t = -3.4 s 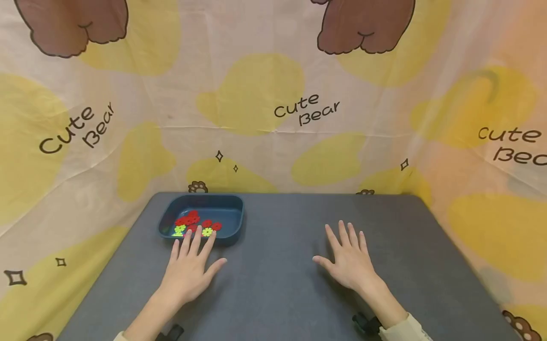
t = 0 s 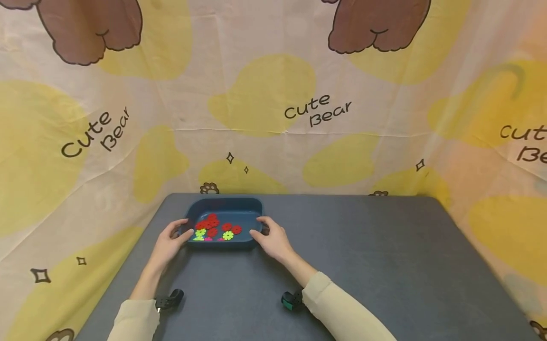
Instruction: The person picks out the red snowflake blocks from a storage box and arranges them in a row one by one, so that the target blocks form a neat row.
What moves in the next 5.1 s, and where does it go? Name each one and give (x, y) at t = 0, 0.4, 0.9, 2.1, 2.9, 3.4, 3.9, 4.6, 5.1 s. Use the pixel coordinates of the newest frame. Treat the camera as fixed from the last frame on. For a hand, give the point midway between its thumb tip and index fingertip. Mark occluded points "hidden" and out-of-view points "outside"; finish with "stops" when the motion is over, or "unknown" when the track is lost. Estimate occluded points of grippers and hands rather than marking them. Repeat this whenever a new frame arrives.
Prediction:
blue storage box: (225, 224) (233, 225) (247, 228) (263, 235) stops
red snowflake block: (237, 230) (237, 230) (237, 230) (237, 230) (237, 230) (237, 230) (263, 237) (262, 232) (275, 226)
left hand: (187, 226) (195, 227) (209, 232) (224, 237) stops
right hand: (251, 225) (261, 228) (276, 233) (303, 233) (278, 225) (270, 234) (268, 242) (265, 238) (276, 230)

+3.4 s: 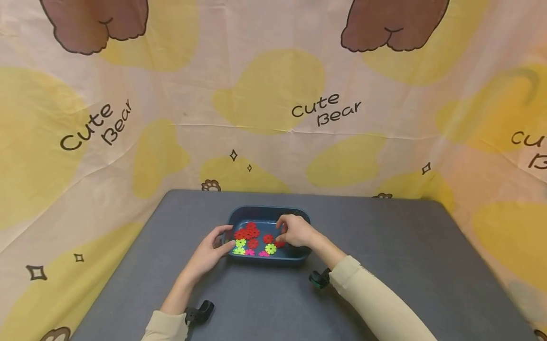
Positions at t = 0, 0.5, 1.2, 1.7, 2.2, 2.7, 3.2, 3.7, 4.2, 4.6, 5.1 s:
red snowflake block: (280, 243) (277, 242) (273, 235) (286, 229) (310, 217) (325, 214) (322, 224) stops
right hand: (274, 235) (271, 243) (268, 238) (281, 231) (305, 219) (320, 216) (318, 224) (319, 222) (315, 216) (295, 219) (273, 224)

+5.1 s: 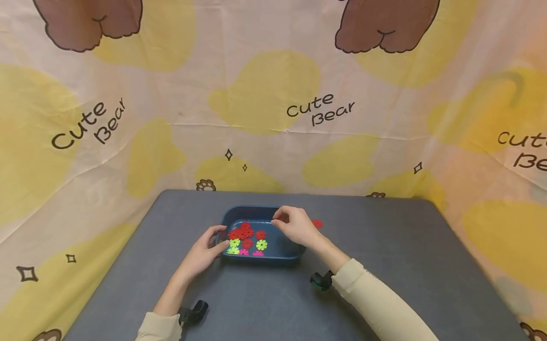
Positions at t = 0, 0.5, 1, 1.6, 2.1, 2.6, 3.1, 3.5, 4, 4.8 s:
red snowflake block: (261, 235) (261, 235) (260, 235) (260, 235) (261, 232) (265, 230) (283, 228) (302, 221) (322, 215) (327, 222)
right hand: (269, 223) (258, 229) (255, 232) (255, 236) (253, 235) (258, 234) (277, 230) (297, 223) (317, 216) (323, 222)

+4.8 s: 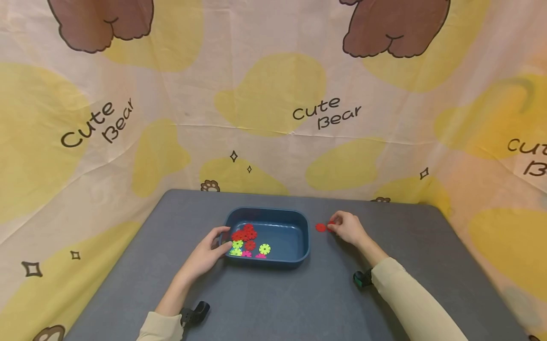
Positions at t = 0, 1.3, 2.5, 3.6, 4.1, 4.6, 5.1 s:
red snowflake block: (250, 245) (250, 245) (250, 245) (250, 244) (250, 243) (253, 242) (258, 237)
right hand: (327, 226) (323, 218) (267, 228) (245, 243) (244, 247) (247, 246) (254, 240)

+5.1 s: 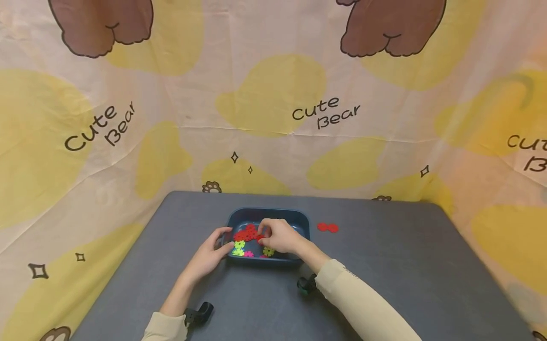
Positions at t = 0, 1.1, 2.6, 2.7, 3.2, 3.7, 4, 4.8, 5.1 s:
red snowflake block: (260, 237) (307, 225) (344, 227) stops
right hand: (255, 240) (302, 225) (339, 227) (338, 227) (337, 220) (324, 216) (309, 217) (275, 223) (265, 226)

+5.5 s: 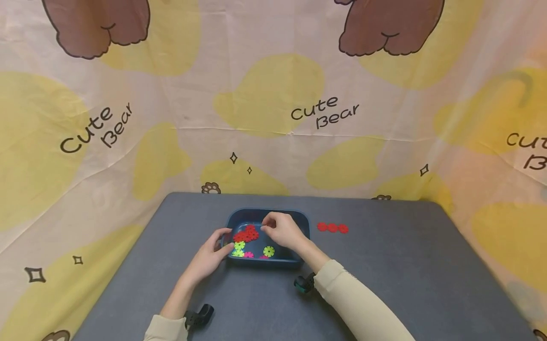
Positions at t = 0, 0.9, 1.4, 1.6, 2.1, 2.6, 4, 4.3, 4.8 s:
red snowflake block: (254, 235) (253, 235) (254, 235) (254, 233) (260, 233) (269, 231) (340, 220) (348, 221) (356, 228)
right hand: (258, 229) (249, 235) (250, 237) (250, 236) (253, 236) (263, 234) (338, 221) (346, 222) (351, 228)

